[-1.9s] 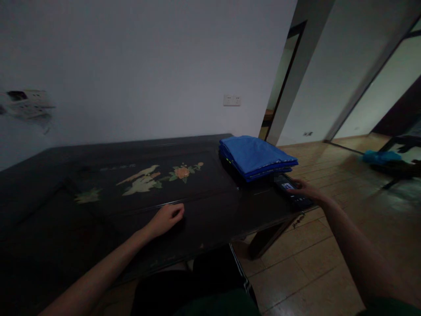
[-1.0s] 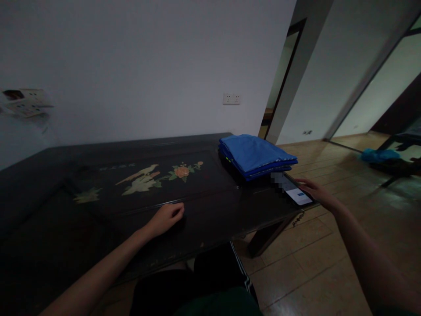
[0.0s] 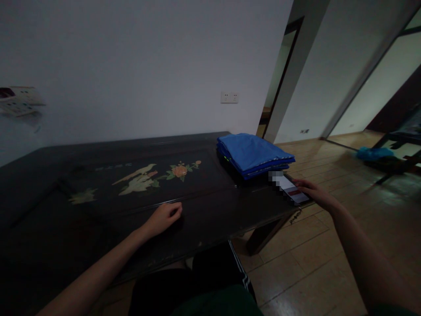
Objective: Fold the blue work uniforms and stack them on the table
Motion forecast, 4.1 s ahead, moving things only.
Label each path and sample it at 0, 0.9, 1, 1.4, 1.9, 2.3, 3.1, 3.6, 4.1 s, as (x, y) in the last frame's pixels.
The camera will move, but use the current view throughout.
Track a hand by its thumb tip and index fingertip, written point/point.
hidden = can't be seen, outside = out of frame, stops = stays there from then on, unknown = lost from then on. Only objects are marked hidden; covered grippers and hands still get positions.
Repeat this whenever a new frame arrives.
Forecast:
smartphone: (289, 188) (282, 192) (281, 193) (267, 199) stops

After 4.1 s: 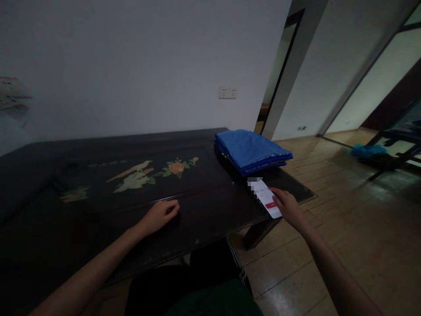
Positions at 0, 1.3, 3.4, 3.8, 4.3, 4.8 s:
smartphone: (265, 197) (271, 191) hidden (291, 185) stops
royal blue work shirt: hidden hidden hidden hidden (269, 163) (266, 154)
right hand: (273, 196)/(267, 189) (273, 203)/(279, 188) unknown

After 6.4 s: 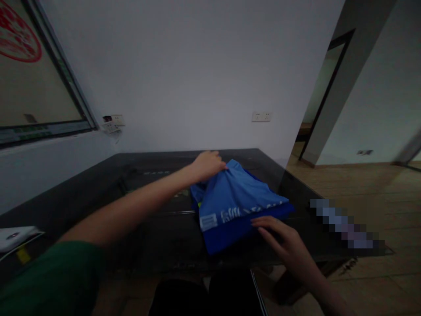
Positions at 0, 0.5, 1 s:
light blue work shirt: (236, 193) (194, 119) hidden
royal blue work shirt: (240, 228) (237, 204) (237, 204)
left hand: (224, 164)/(219, 165) (166, 14)/(178, 53) unknown
right hand: (258, 230)/(251, 228) (264, 219)/(259, 222) (250, 210)/(247, 213)

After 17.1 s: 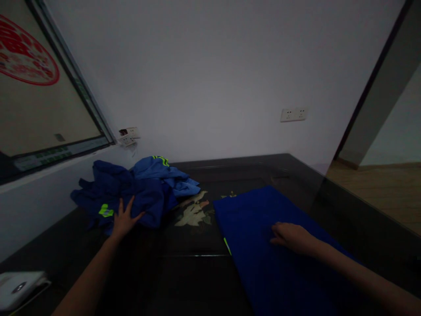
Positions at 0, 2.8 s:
dark blue work shirt: (122, 195) (107, 189)
royal blue work shirt: (276, 246) (224, 238)
left hand: (143, 209)/(132, 197) (181, 186)/(184, 184)
right hand: (274, 240)/(279, 241) (265, 173)/(276, 180)

